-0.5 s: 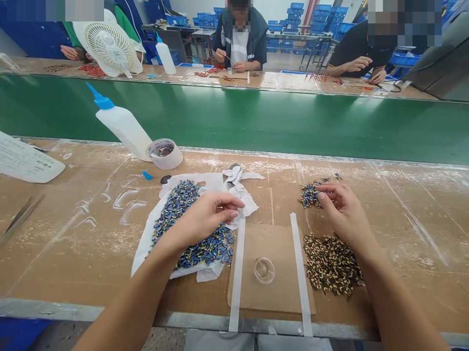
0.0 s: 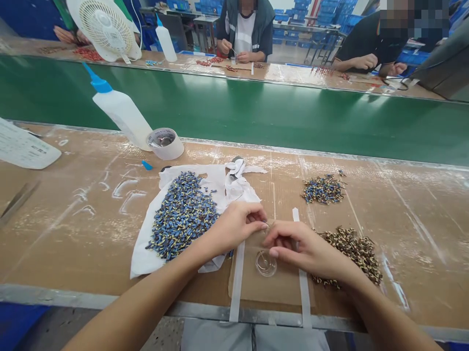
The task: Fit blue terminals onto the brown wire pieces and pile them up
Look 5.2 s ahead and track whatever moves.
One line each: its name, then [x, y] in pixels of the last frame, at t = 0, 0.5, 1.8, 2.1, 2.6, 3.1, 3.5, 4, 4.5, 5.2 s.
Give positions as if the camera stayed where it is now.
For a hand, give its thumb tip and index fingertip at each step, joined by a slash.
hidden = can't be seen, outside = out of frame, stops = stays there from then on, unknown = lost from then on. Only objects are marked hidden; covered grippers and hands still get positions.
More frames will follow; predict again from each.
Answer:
small brown and gold piece: hidden hidden hidden hidden hidden hidden hidden hidden [327, 218] [318, 209]
thin wooden toothpick: [264, 257] [263, 256] [280, 219] [278, 220] [278, 223] [277, 224] [266, 257] stops
left hand: [264, 226]/[266, 227] [266, 224]/[267, 225] [271, 232]/[272, 232] [271, 233]/[272, 233] [271, 234]/[271, 234] [270, 233]/[271, 234] [266, 231]/[269, 233] [267, 227]/[267, 231] stops
right hand: [271, 254]/[270, 254] [264, 256]/[264, 260] [287, 219]/[287, 215] [285, 221]/[284, 218] [282, 224]/[280, 222] [281, 227]/[278, 228] [283, 250]/[280, 254] [328, 216]/[328, 219] [330, 221]/[330, 222] [320, 213]/[316, 211]

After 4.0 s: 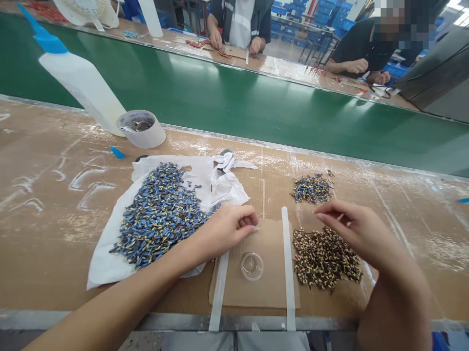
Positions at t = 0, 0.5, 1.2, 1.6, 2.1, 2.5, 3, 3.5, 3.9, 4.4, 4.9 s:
small brown and gold piece: hidden [316, 219] [308, 209] [299, 211] [304, 200] [285, 211] [272, 225] [268, 219] [264, 219] [264, 220] [263, 223]
right hand: [318, 217]/[317, 220] [319, 221]/[318, 223] [310, 214]/[306, 212] [302, 215]/[298, 214] [309, 202]/[304, 200] [286, 216]/[292, 214] [272, 228]/[270, 228] [270, 221]/[267, 218] [266, 222]/[267, 221] [266, 224]/[268, 225] [265, 228]/[269, 234]

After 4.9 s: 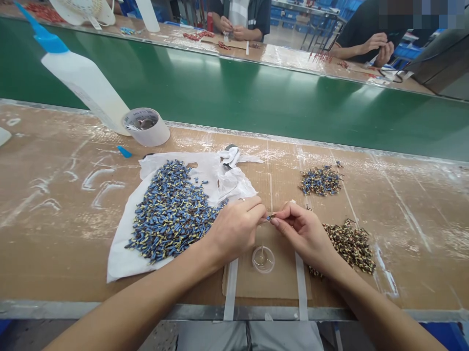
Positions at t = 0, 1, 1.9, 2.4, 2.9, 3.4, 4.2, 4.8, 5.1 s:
small blue terminal: [267, 218] [270, 213] [272, 209] [274, 207] [274, 215] [274, 210] [279, 210] [269, 199] [270, 202]
small brown and gold piece: [272, 216] [276, 210] [306, 190] [312, 191] [303, 202] [294, 215] [291, 207] [297, 206] [288, 205]
left hand: [261, 215]/[260, 224] [267, 217]/[268, 221] [286, 204]/[278, 199] [272, 206]/[271, 208] [278, 221]/[282, 225] [279, 217]/[272, 237] [279, 210]/[280, 210] [266, 200]/[274, 194] [269, 206]/[276, 203]
right hand: [274, 221]/[278, 227] [277, 215]/[282, 219] [311, 189]/[313, 192] [314, 196]/[314, 200] [305, 205]/[306, 206] [295, 216]/[297, 219] [294, 209]/[296, 211] [297, 210]/[301, 211] [291, 209]/[291, 210]

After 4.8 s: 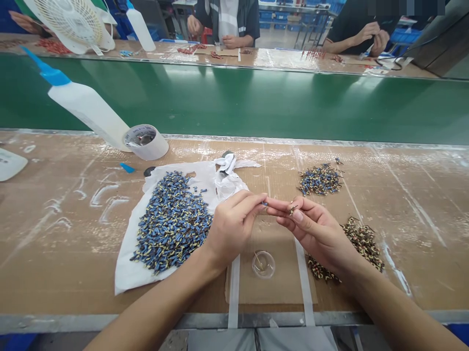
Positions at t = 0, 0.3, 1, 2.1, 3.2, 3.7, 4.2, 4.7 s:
small blue terminal: [265, 204] [266, 207] [275, 217] [274, 225] [274, 220] [272, 225] [270, 220] [270, 219]
small brown and gold piece: [292, 210] [284, 209] [278, 215] [277, 222] [279, 217] [276, 221] [274, 217] [274, 216]
left hand: [261, 205]/[269, 199] [266, 211]/[272, 207] [273, 220]/[275, 221] [269, 224]/[264, 235] [269, 220]/[269, 232] [258, 225]/[262, 236] [265, 221]/[264, 233] [267, 221]/[261, 234]
right hand: [292, 214]/[296, 215] [287, 213]/[287, 214] [280, 222]/[281, 221] [279, 226]/[286, 232] [280, 221]/[285, 225] [276, 224]/[285, 230] [275, 221]/[278, 224] [274, 221]/[276, 223]

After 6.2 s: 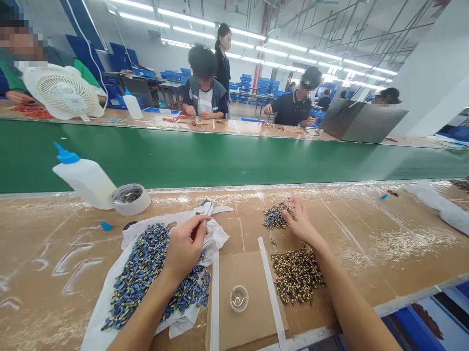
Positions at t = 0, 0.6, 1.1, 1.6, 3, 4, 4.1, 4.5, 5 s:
pile of assembled blue and brown pieces: [278, 215] [275, 207] [268, 180] [253, 163] [276, 186] stops
small blue terminal: hidden hidden hidden hidden hidden hidden hidden [217, 255] [221, 244]
right hand: [283, 210]/[292, 196] [262, 211]/[278, 191] [256, 185]/[270, 172] [247, 166]/[255, 160] [277, 209]/[273, 208] [276, 223]/[269, 218] [272, 227]/[265, 221] [264, 242]/[259, 240] [257, 254]/[251, 252]

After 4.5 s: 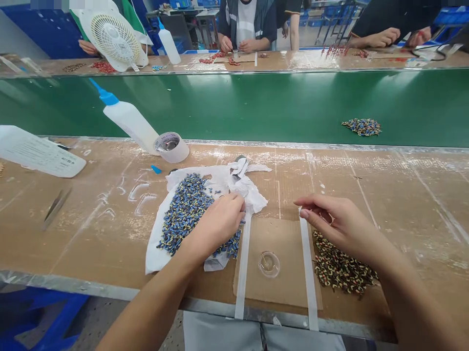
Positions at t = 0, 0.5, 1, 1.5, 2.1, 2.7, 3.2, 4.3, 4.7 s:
small blue terminal: [244, 212] [249, 203] [271, 215] [270, 220] [270, 221] [274, 219] stops
left hand: [240, 213]/[240, 216] [246, 204]/[249, 205] [270, 219]/[277, 217] [268, 223]/[271, 223] [274, 224]/[275, 225] [277, 223]/[274, 228] [276, 223]/[280, 225] stops
right hand: [304, 213]/[296, 209] [292, 225]/[283, 220] [274, 219]/[274, 224] [272, 221]/[272, 224] [275, 224]/[272, 223] [277, 222]/[276, 224] [278, 223]/[275, 224] [270, 255]/[273, 260] [273, 246]/[274, 250]

